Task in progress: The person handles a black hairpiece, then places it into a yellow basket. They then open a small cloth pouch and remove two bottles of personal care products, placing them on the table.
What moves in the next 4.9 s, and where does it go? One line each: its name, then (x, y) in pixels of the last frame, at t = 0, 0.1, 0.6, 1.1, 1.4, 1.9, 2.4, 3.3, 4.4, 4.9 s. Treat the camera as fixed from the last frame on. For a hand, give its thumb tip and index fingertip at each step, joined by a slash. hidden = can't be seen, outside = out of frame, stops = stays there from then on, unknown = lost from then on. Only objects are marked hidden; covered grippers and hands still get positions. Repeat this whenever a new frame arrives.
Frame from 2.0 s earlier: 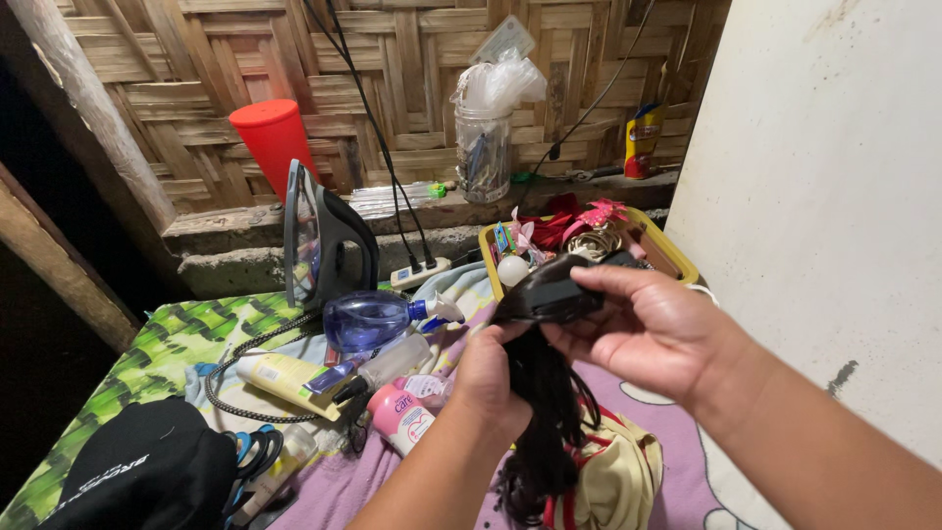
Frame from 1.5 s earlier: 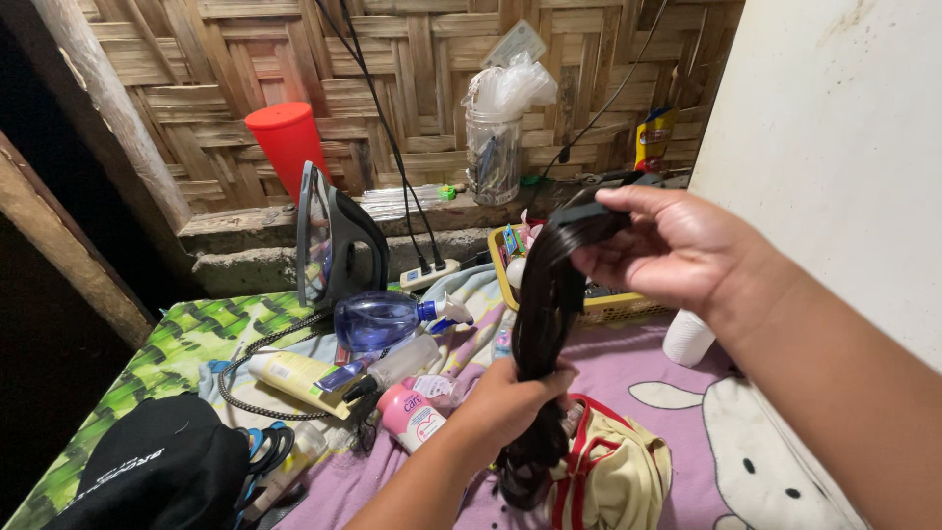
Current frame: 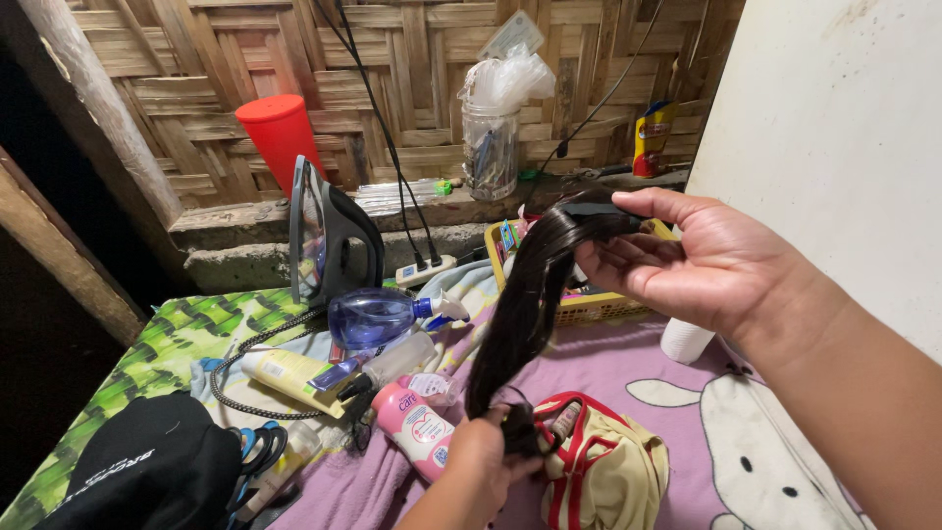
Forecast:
black wavy hairpiece: (518, 317) (515, 317) (550, 358) (555, 412) (556, 412) (564, 414) (558, 407) (561, 412) (554, 423) (548, 401)
left hand: (502, 405)/(513, 412) (494, 387)/(502, 385) (492, 409)/(504, 407) (488, 438)/(496, 430) (504, 437)/(520, 436) (513, 441)/(533, 444) (512, 449)/(529, 448) (508, 437)/(525, 449) (486, 453)/(479, 446) (450, 411)/(448, 406)
right hand: (628, 198)/(615, 212) (630, 207)/(615, 224) (655, 286)/(640, 302) (639, 392)/(664, 403) (526, 438)/(523, 463) (539, 460)/(525, 457) (520, 452)/(526, 435) (535, 453)/(526, 467) (644, 429)/(621, 405) (619, 403)/(613, 409)

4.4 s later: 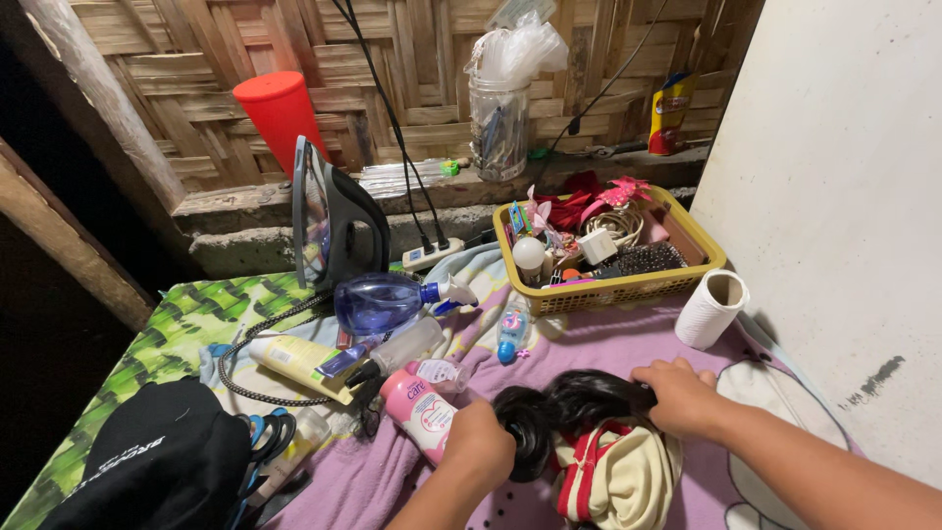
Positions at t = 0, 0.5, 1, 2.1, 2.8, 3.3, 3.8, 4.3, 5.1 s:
black wavy hairpiece: (565, 406) (559, 386) (525, 388) (536, 374) (562, 424) (571, 446) (576, 443) (580, 441) (577, 449)
left hand: (496, 437)/(490, 429) (460, 395)/(458, 389) (445, 392)/(451, 386) (441, 366)/(431, 356) (477, 379)/(449, 369) (517, 408)/(500, 424) (540, 473)/(486, 420) (507, 431)/(489, 420) (504, 404)/(487, 375)
right hand: (657, 413)/(633, 389) (633, 388)/(627, 394) (586, 416)/(560, 405) (602, 390)/(586, 381) (608, 422)/(591, 425) (589, 456)/(579, 451) (614, 465)/(601, 461) (625, 458)/(621, 460) (613, 470)/(607, 466)

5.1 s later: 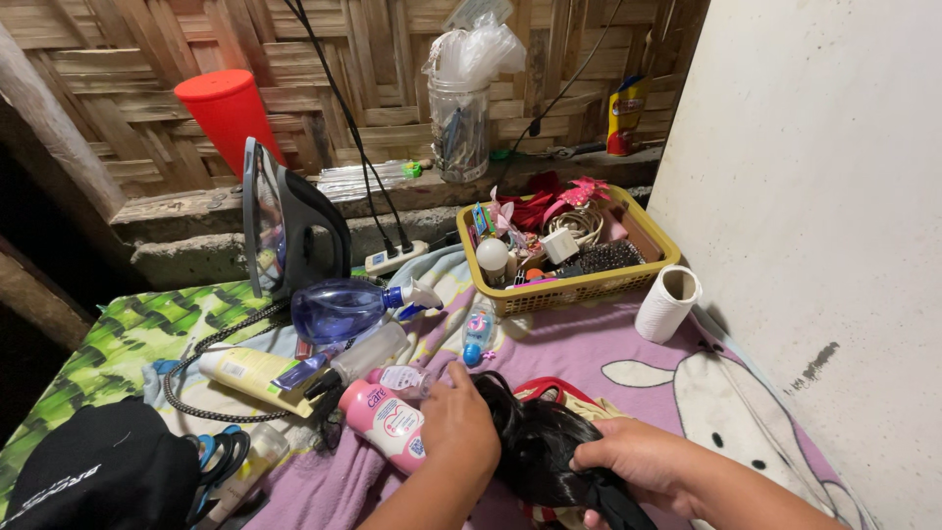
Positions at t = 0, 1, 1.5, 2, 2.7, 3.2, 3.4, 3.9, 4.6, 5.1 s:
black wavy hairpiece: (542, 446) (532, 442) (528, 447) (504, 444) (518, 356) (562, 348) (574, 365) (567, 365) (538, 364) (530, 367)
left hand: (469, 406)/(452, 378) (465, 409)/(460, 388) (504, 403)/(506, 416) (500, 430)/(482, 430) (491, 331)/(470, 305) (538, 337)/(536, 316) (549, 358)/(556, 343) (548, 373)/(560, 363) (526, 371)/(518, 359) (331, 413)/(320, 404)
right hand: (575, 464)/(570, 461) (576, 467)/(565, 468) (539, 484)/(527, 459) (541, 517)/(522, 457) (576, 403)/(571, 414) (604, 310)/(546, 319) (568, 344)/(556, 341) (573, 362)/(560, 359) (531, 358)/(518, 359) (538, 356)/(519, 354)

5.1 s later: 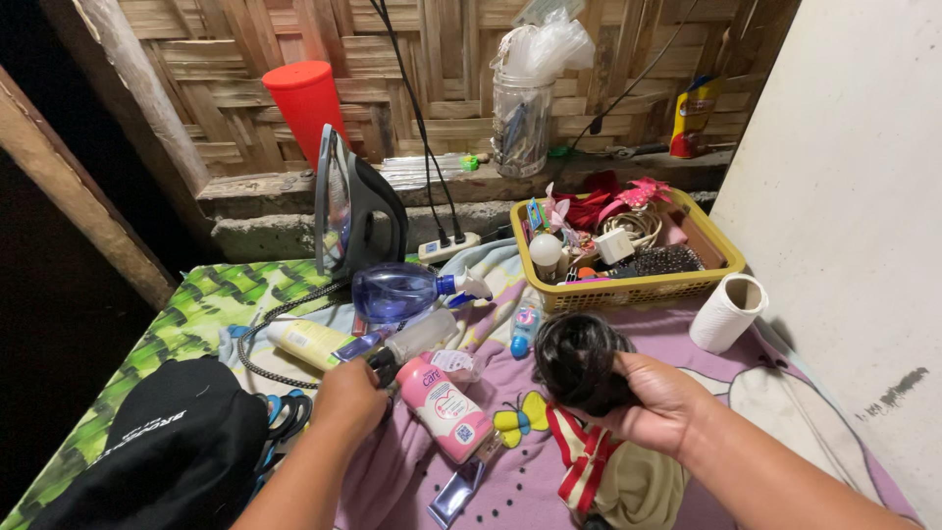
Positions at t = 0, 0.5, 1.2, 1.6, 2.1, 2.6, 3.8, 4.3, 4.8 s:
black wavy hairpiece: (581, 364) (598, 362) (685, 359) (653, 363) (679, 340) (704, 344) (642, 362) (605, 396) (620, 390)
thin black hair net: (377, 400) (354, 370) (557, 297) (567, 295) (569, 299) (577, 327) (637, 397) (626, 433) (654, 388)
left hand: (382, 390)/(372, 381) (349, 337)/(344, 344) (554, 279)/(559, 291) (569, 276)/(578, 300) (522, 279)/(524, 284) (510, 329)/(548, 315) (621, 405)/(613, 400) (623, 474)/(638, 447) (598, 408)/(589, 340)
right hand: (591, 354)/(571, 350) (608, 349)/(585, 348) (683, 319)/(601, 303) (649, 340)/(599, 335) (677, 317)/(633, 310) (701, 322)/(658, 308) (644, 346)/(629, 345) (621, 382)/(609, 387) (679, 396)/(684, 359)

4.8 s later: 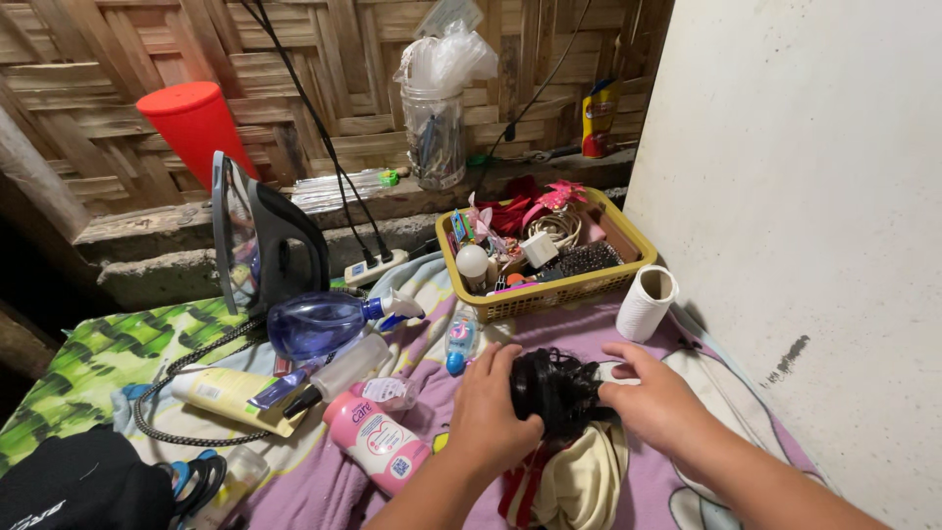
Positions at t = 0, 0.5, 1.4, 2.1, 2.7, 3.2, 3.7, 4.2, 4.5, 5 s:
black wavy hairpiece: (552, 393) (554, 392) (500, 413) (479, 411) (481, 445) (481, 445) (481, 445) (481, 445) (504, 505) outside
thin black hair net: (577, 389) (554, 372) (499, 375) (477, 377) (484, 390) (488, 371) (499, 382) (523, 407) (544, 437) (518, 403)
left hand: (531, 415)/(516, 348) (539, 397)/(543, 377) (473, 364)/(472, 350) (449, 359)/(458, 356) (444, 402)/(445, 392) (469, 386)/(477, 358) (450, 387)/(444, 395) (453, 424)/(437, 398) (516, 450)/(516, 402) (457, 419)/(452, 410)
right hand: (606, 390)/(609, 353) (569, 393)/(574, 381) (519, 371)/(505, 360) (486, 406)/(480, 387) (525, 379)/(524, 363) (508, 381)/(505, 380) (546, 401)/(547, 381) (567, 403)/(552, 442) (554, 409)/(546, 436) (565, 391)/(561, 398)

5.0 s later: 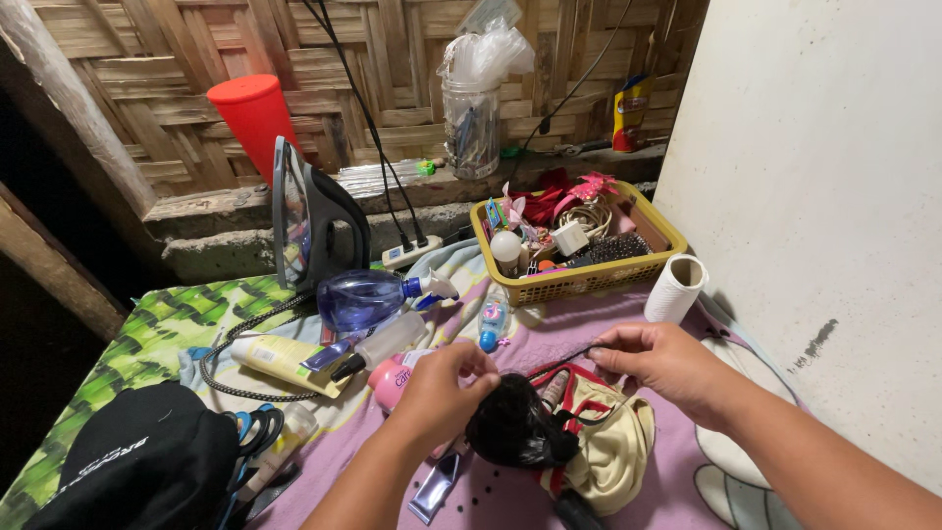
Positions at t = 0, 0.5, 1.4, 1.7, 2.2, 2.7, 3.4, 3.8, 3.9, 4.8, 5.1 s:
black wavy hairpiece: (520, 424) (520, 424) (520, 424) (520, 424) (520, 424) (520, 424) (538, 425) (586, 347) (561, 289) (489, 252) (552, 269)
thin black hair net: (552, 367) (565, 338) (530, 380) (536, 381) (545, 387) (565, 396) (624, 460) (630, 448) (638, 464) (622, 441) (622, 441)
left hand: (495, 379)/(490, 372) (525, 379)/(517, 371) (522, 378)/(521, 386) (499, 370)/(504, 386) (531, 385)/(520, 385) (477, 403)/(492, 385) (579, 446)/(564, 422) (560, 294)/(567, 283) (503, 213)/(514, 203) (512, 174)/(512, 164) (558, 182)/(535, 149)
right hand: (597, 356)/(592, 364) (614, 316)/(607, 321) (555, 359)/(545, 369) (573, 358)/(555, 367) (577, 362)/(562, 361) (595, 381)/(592, 373) (625, 414)/(605, 422) (603, 410)/(593, 425) (584, 405)/(577, 416) (607, 206)/(590, 181) (557, 168)/(541, 160)

